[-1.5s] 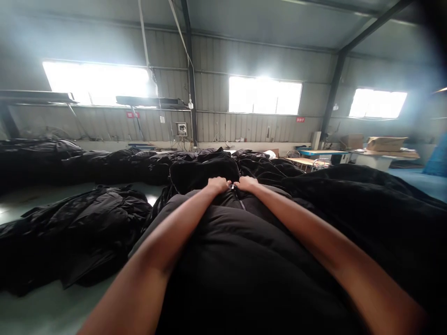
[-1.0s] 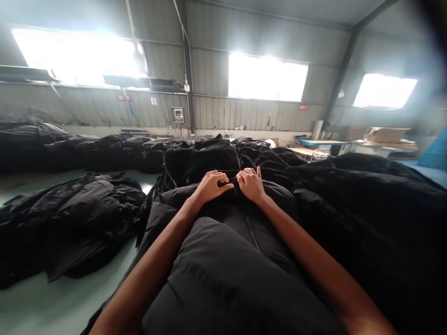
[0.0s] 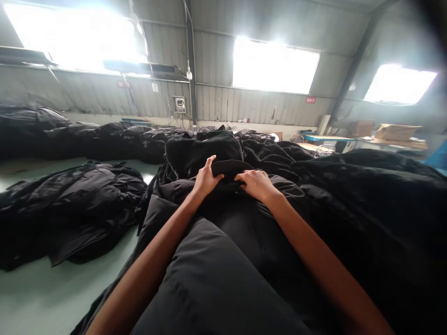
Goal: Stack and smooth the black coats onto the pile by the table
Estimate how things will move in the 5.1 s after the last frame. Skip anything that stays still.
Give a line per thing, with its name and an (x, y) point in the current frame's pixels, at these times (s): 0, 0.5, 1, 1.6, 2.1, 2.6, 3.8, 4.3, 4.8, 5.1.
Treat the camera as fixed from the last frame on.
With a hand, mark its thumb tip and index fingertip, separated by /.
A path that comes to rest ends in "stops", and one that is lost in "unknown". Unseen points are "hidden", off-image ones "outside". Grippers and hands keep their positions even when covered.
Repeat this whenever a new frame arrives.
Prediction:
black padded zip jacket: (227, 242) (227, 244) (227, 245) (230, 248) (228, 248) (228, 245) outside (251, 245) stops
left hand: (222, 175)/(217, 156) (218, 164)/(216, 154) (231, 183)/(233, 168) (232, 173)/(237, 171) (228, 166)/(232, 161) (230, 188)/(234, 182) outside/(263, 279) (190, 319)/(206, 259) (192, 308)/(205, 259) (156, 316)/(175, 280)
right hand: (241, 185)/(235, 179) (236, 186)/(234, 188) (237, 176)/(234, 176) (241, 171)/(238, 174) (242, 169)/(239, 170) (236, 182)/(236, 176) (346, 314)/(295, 257) (246, 279)/(234, 238) (201, 253)/(207, 240) (155, 239)/(154, 229)

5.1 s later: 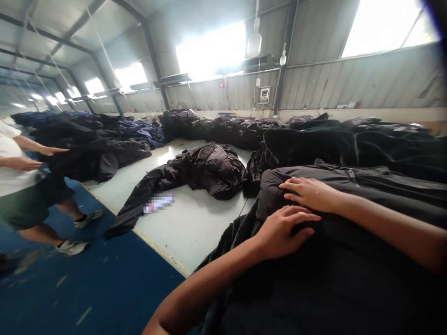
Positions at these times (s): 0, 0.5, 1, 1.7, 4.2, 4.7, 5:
black fleece coat: (210, 170) (210, 170) (211, 164) (215, 162) hidden (384, 248) (439, 271)
left hand: (316, 232)/(322, 220) (193, 195)/(189, 189) (201, 175)/(197, 173) (228, 161)/(229, 162) (279, 246)/(295, 246) unknown
right hand: (285, 194)/(278, 188) (284, 197)/(277, 190) (285, 198)/(277, 193) (258, 177)/(247, 163) unknown

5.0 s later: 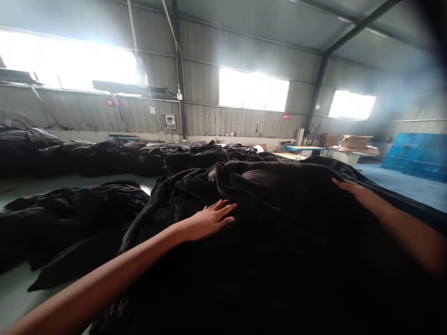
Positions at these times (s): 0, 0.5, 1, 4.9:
black fleece coat: (255, 228) (233, 246) (227, 241) hidden
left hand: (234, 219)/(237, 203) (262, 239)/(260, 216) (229, 196)/(230, 180) unknown
right hand: (321, 183)/(308, 177) (228, 186)/(224, 179) (233, 197)/(233, 184) unknown

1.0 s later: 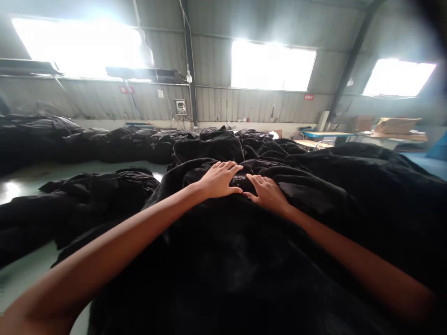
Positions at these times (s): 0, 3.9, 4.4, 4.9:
black fleece coat: (237, 242) hidden (249, 252) (250, 240)

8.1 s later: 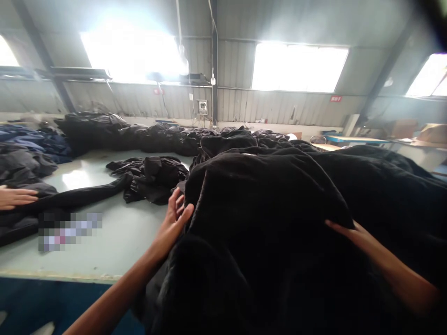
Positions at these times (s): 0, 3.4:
black fleece coat: (262, 223) (286, 133)
left hand: (190, 200)/(179, 185) (273, 157)/(268, 156)

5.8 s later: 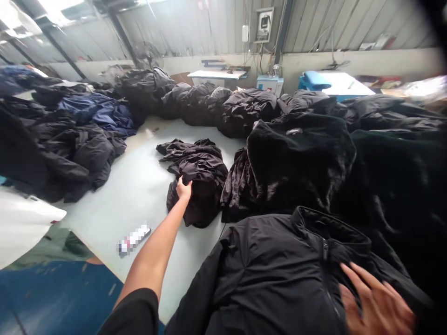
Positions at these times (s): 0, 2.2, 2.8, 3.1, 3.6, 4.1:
black fleece-lined coat: (198, 179) (373, 287) (364, 282) (378, 277) (366, 283) outside
left hand: (191, 179)/(185, 177) outside (284, 299)/(275, 279) outside/(339, 325) (266, 286)/(266, 265) (265, 300)/(279, 285)

